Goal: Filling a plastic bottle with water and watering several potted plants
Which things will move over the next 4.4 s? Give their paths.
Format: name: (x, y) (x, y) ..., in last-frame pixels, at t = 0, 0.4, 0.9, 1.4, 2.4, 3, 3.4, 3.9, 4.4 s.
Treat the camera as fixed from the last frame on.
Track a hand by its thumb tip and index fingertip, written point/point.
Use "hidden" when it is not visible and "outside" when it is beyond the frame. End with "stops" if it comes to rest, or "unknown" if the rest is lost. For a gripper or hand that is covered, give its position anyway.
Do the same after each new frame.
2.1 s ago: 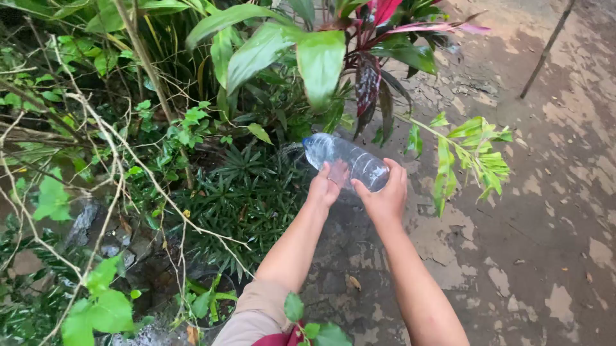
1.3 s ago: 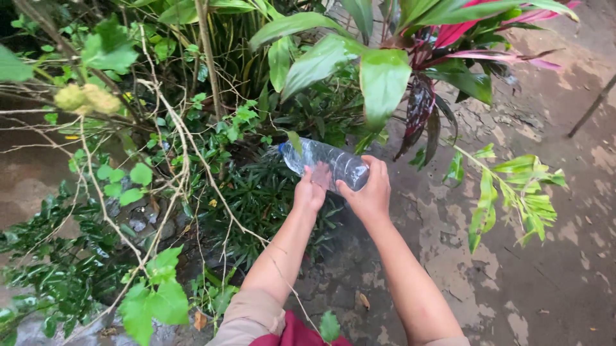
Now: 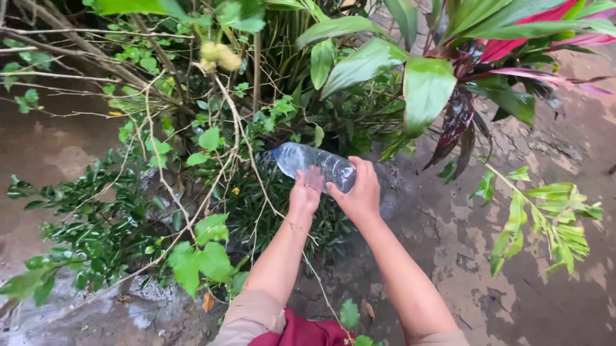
clear plastic bottle: (315, 167) (345, 169) (392, 180) (377, 178) (394, 184) (393, 184) (395, 190) (376, 188) (398, 214)
blue bottle cap: (274, 153) (310, 148) (363, 153) (345, 152) (368, 152) (368, 157) (367, 158) (342, 163) (361, 183)
left hand: (298, 169)/(311, 165) (329, 165)/(343, 165) (376, 174)/(387, 177) (361, 174)/(369, 176) (380, 179)/(384, 179) (379, 180)/(383, 182) (382, 184)/(381, 185) (361, 185)/(360, 185) (380, 205)/(381, 207)
right hand: (329, 187)/(349, 158) (351, 200)/(380, 167) (395, 207)/(431, 184) (381, 206)/(414, 180) (396, 211)/(433, 191) (393, 210)/(429, 188) (397, 218)/(432, 198) (383, 219)/(415, 192) (408, 248)/(442, 228)

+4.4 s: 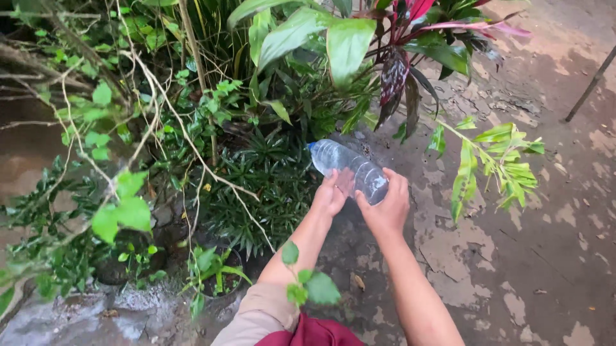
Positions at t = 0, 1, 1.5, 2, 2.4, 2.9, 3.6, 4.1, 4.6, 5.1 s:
clear plastic bottle: (349, 170) (307, 226) (318, 249) (327, 270) (341, 278) (361, 286) (348, 273) (317, 249) (283, 214) (276, 200)
blue bottle cap: (311, 147) (264, 205) (277, 217) (290, 233) (303, 240) (309, 239) (317, 237) (279, 216) (240, 182) (228, 166)
left hand: (336, 168)/(338, 169) (301, 222)/(294, 219) (310, 240)/(306, 239) (318, 259)/(311, 259) (332, 264)/(326, 263) (348, 271)/(345, 271) (342, 257)/(339, 253) (308, 239)/(301, 231) (275, 204)/(271, 199) (266, 188)/(261, 180)
right hand: (358, 196)/(383, 170) (321, 264)/(346, 236) (319, 286)/(350, 270) (326, 310)/(361, 291) (341, 318)/(377, 303) (363, 331)/(398, 315) (344, 313)/(379, 300) (315, 292)/(345, 274) (282, 255)/(315, 237) (277, 240)/(309, 224)

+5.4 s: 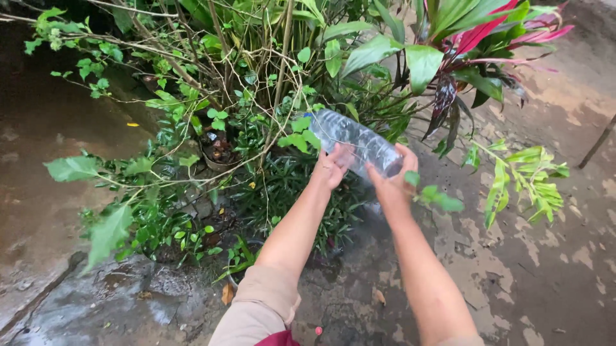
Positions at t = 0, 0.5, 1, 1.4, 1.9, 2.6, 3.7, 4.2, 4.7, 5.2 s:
clear plastic bottle: (355, 144) (354, 132) (328, 133) (354, 166) (391, 223) (362, 262) (231, 260) (206, 247) (190, 246) (194, 241)
blue bottle cap: (308, 117) (308, 103) (278, 106) (310, 139) (352, 193) (310, 236) (169, 243) (144, 232) (126, 232) (134, 227)
left hand: (340, 143)/(327, 143) (338, 132)/(332, 129) (311, 131)/(321, 129) (339, 164)/(331, 158) (373, 213)/(357, 211) (344, 255)/(325, 251) (220, 257)/(216, 256) (199, 243)/(198, 240) (185, 242)/(185, 238) (192, 233)/(191, 227)
right hand: (368, 167)/(398, 146) (361, 158)/(395, 133) (341, 158)/(372, 131) (368, 193)/(400, 171) (404, 255)/(439, 238) (383, 297)/(413, 275) (241, 299)/(264, 267) (208, 291)/(229, 256) (191, 290)/(207, 256) (187, 287)/(203, 252)

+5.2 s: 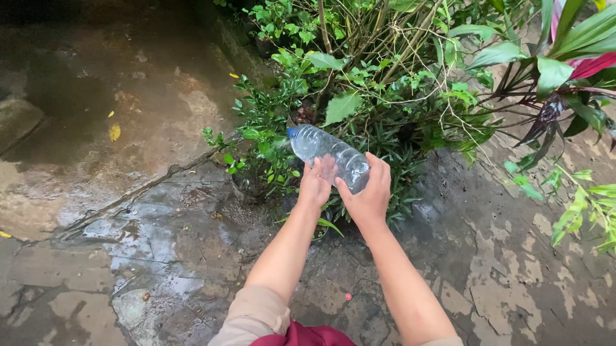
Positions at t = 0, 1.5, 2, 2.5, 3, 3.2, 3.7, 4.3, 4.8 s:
clear plastic bottle: (330, 158) (359, 162) (358, 149) (330, 145) (320, 139) (319, 132) (313, 122) (320, 131) (303, 119)
blue bottle cap: (292, 133) (306, 128) (304, 122) (280, 110) (278, 102) (277, 94) (271, 86) (280, 95) (260, 83)
left hand: (316, 156)/(308, 155) (333, 159)/(334, 158) (332, 151)/(337, 148) (313, 145)/(317, 144) (307, 138)/(312, 139) (305, 130)/(309, 131) (300, 122)/(304, 123) (307, 130)/(313, 132) (287, 118)/(294, 120)
right hand: (339, 180)/(366, 154) (371, 182)/(408, 163) (369, 167)/(403, 140) (332, 166)/(370, 145) (317, 159)/(360, 144) (323, 157)/(364, 145) (309, 139)/(346, 127) (314, 148)/(354, 136) (299, 140)/(337, 122)

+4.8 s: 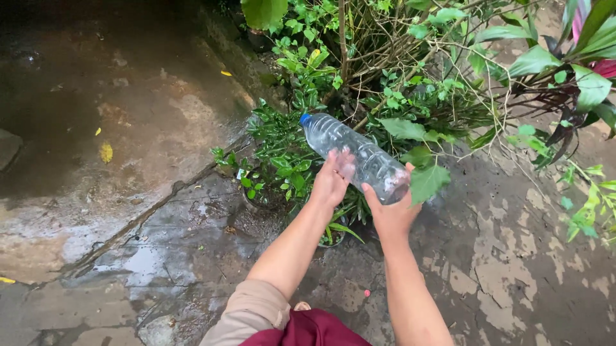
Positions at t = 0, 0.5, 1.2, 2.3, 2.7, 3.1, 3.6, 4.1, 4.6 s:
clear plastic bottle: (356, 157) (369, 180) (375, 191) (379, 198) (378, 193) (342, 178) (271, 192) (206, 181) (182, 144)
blue bottle cap: (305, 119) (318, 146) (326, 158) (331, 166) (327, 151) (296, 122) (227, 138) (157, 144) (132, 128)
left hand: (331, 150)/(337, 150) (344, 173)/(348, 173) (350, 182)/(354, 182) (353, 189)/(358, 189) (350, 181)/(349, 180) (336, 174)/(313, 160) (268, 196)/(240, 176) (153, 175)/(116, 147) (143, 128)/(134, 116)
right hand: (362, 188)/(406, 169) (378, 208)/(418, 193) (386, 218)/(426, 199) (392, 225)/(432, 207) (391, 226)/(431, 212) (364, 225)/(386, 204) (280, 212)/(297, 166) (197, 191)/(201, 148) (180, 161)/(177, 123)

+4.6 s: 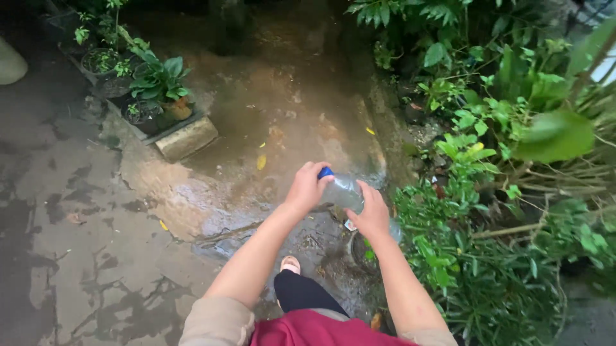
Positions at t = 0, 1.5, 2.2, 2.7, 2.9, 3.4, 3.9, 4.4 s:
clear plastic bottle: (354, 200) (315, 9) outside outside outside outside outside outside
blue bottle cap: (325, 174) outside outside outside outside outside hidden hidden
left hand: (333, 177)/(331, 166) outside outside outside outside outside outside outside
right hand: (345, 212)/(357, 181) (309, 29)/(320, 2) outside outside outside outside outside outside

